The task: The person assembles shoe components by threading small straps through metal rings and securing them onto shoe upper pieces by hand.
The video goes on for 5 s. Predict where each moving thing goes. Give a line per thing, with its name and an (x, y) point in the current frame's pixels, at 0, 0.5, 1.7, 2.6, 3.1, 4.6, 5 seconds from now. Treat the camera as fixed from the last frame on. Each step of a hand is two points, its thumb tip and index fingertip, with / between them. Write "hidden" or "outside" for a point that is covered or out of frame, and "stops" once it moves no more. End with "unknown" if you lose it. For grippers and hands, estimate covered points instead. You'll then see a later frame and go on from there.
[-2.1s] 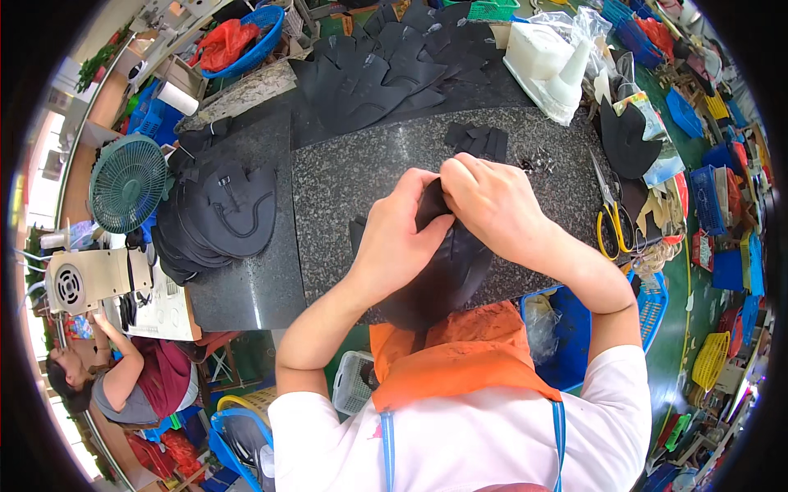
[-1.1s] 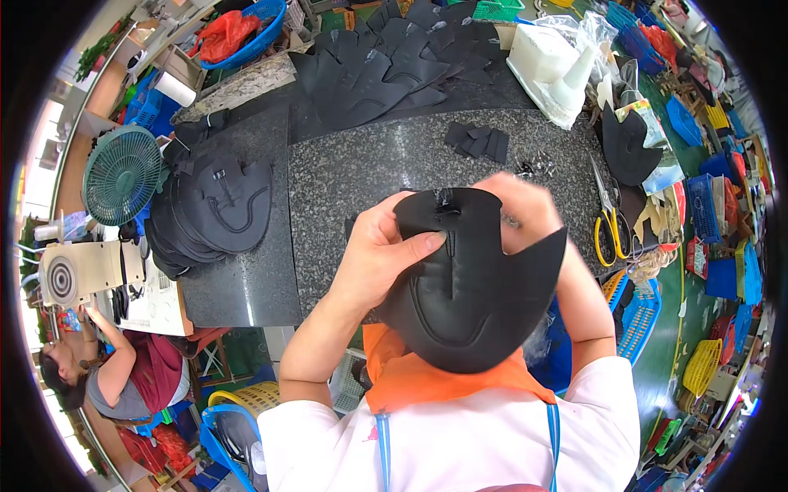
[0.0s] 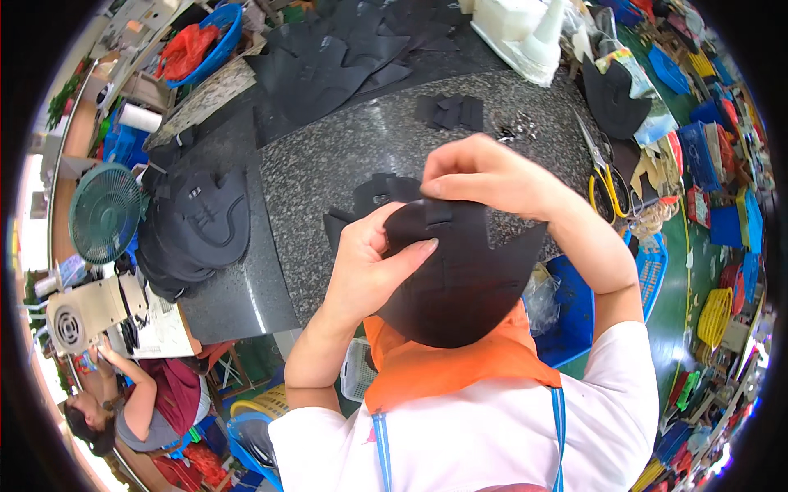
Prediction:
black shoe upper: (456, 273) (436, 270) (422, 265) (433, 276) (431, 280) (304, 79) (289, 76)
black shoe upper: (376, 207) (376, 207) (376, 207) (376, 207) (376, 207) (376, 207) (389, 233)
small black strap: (437, 213) (409, 208) (409, 214) (410, 218) (405, 214) hidden hidden
small black strap: hidden hidden hidden hidden hidden (461, 81) (456, 119)
small metal ring: hidden hidden (419, 247) (419, 233) (416, 231) hidden hidden
left hand: (432, 247)/(433, 219) (401, 245)/(396, 205) (426, 264)/(391, 215) (418, 243)/(412, 218) (401, 232)/(411, 218) (294, 76)/(282, 62) (364, 198)/(352, 158)
right hand: (425, 188)/(426, 201) (506, 162)/(502, 147) (429, 247)/(427, 237) (433, 239)/(440, 219) (423, 238)/(426, 224) (460, 77)/(458, 74) (448, 136)/(437, 127)

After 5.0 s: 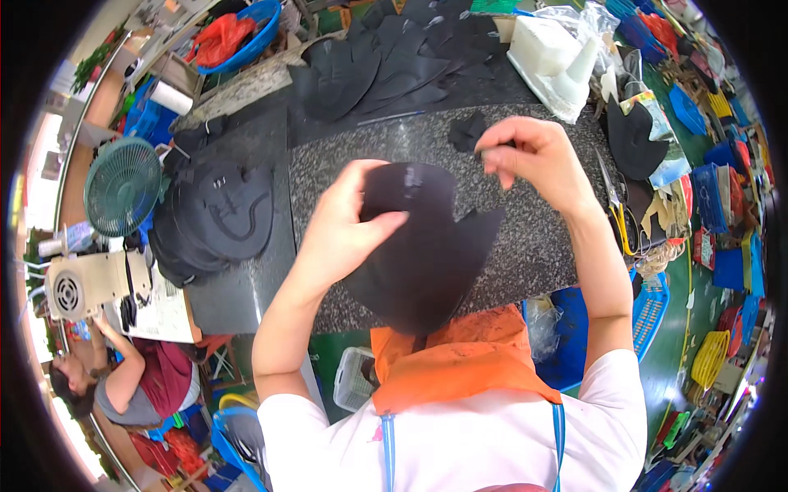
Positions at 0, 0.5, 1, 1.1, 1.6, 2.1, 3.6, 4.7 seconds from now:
black shoe upper: (421, 248) (448, 280) (476, 288) (478, 288) (475, 281) (476, 291) (442, 264) (440, 280)
small black strap: (495, 150) (474, 180) (451, 212) (450, 209) (449, 210) (468, 229) (423, 212) (423, 215)
small metal ring: hidden hidden hidden hidden hidden hidden (517, 169) (452, 254)
left hand: (401, 212)/(394, 173) (449, 246)/(447, 203) (452, 258)/(442, 202) (452, 257)/(442, 206) (447, 258)/(442, 212) (461, 275)/(464, 238) (431, 255)/(442, 238) (445, 271)/(450, 239)
right hand: (486, 165)/(477, 155) (458, 218)/(463, 207) (465, 246)/(459, 220) (464, 253)/(459, 224) (490, 215)/(484, 182) (480, 219)/(483, 211) (524, 171)/(524, 164) (450, 267)/(456, 261)

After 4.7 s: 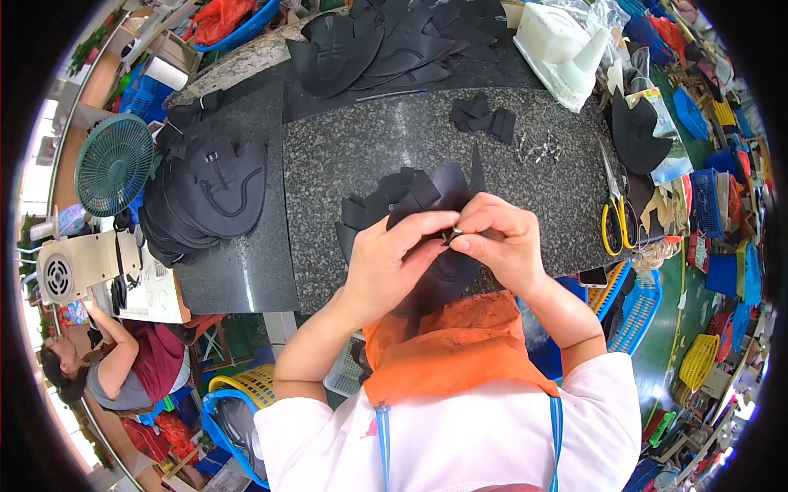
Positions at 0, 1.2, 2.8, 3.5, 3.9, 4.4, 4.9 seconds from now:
black shoe upper: (438, 261) (443, 264) (341, 58) (347, 58) stops
black shoe upper: (373, 209) (373, 209) (373, 209) (373, 209) (418, 258) (426, 257) (434, 269)
small black strap: (424, 192) (450, 206) hidden hidden hidden hidden hidden
small black strap: hidden hidden hidden hidden (473, 102) (470, 105) (453, 142)
left hand: (443, 252)/(451, 218) (435, 241)/(429, 196) (364, 101)/(338, 82) (303, 59)/(297, 44) (397, 234)/(383, 177) (411, 236)/(405, 207) (429, 232)/(425, 200)
right hand: (450, 248)/(456, 241) (445, 240)/(465, 211) (424, 218)/(436, 195) (483, 119)/(484, 105) (474, 108)/(472, 95) (471, 117)/(477, 111) (443, 218)/(440, 205)

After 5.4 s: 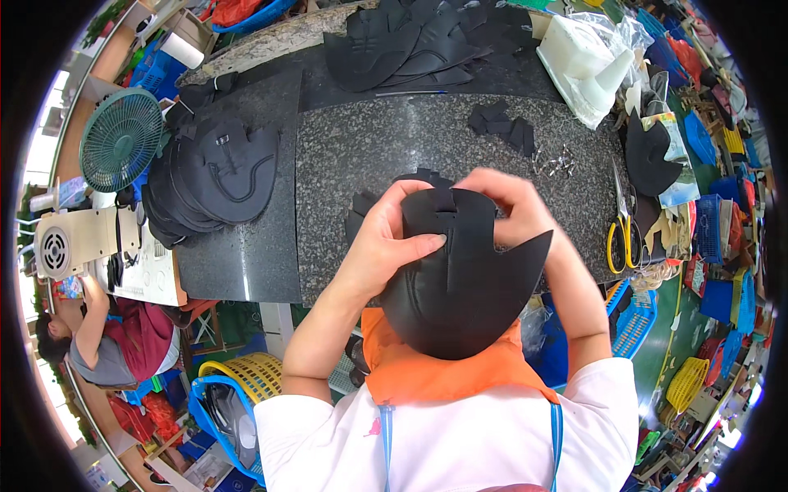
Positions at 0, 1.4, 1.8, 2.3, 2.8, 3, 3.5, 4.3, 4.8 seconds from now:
black shoe upper: (459, 277) (464, 282) (462, 286) (441, 261) (458, 274) (452, 280) (439, 273) (447, 271) (444, 280)
small black strap: (445, 199) (463, 221) (469, 227) (437, 208) (458, 211) (448, 209) (452, 213) (460, 221) (449, 223)
small metal ring: hidden hidden hidden (540, 167) (466, 244) (464, 243) (455, 242) stops
left hand: (443, 242)/(432, 186) (457, 266)/(463, 228) (463, 268)/(467, 232) (430, 237)/(415, 171) (459, 253)/(458, 239) (458, 256)/(452, 249) (442, 252)/(448, 219) (443, 260)/(439, 220) (451, 250)/(447, 228)
right hand: (472, 215)/(464, 192) (473, 208)/(475, 201) (464, 208)/(469, 221) (552, 179)/(547, 167) (471, 246)/(470, 233) (464, 247)/(468, 237) (457, 252)/(456, 251) (457, 247)/(462, 247) (459, 244)/(467, 231)

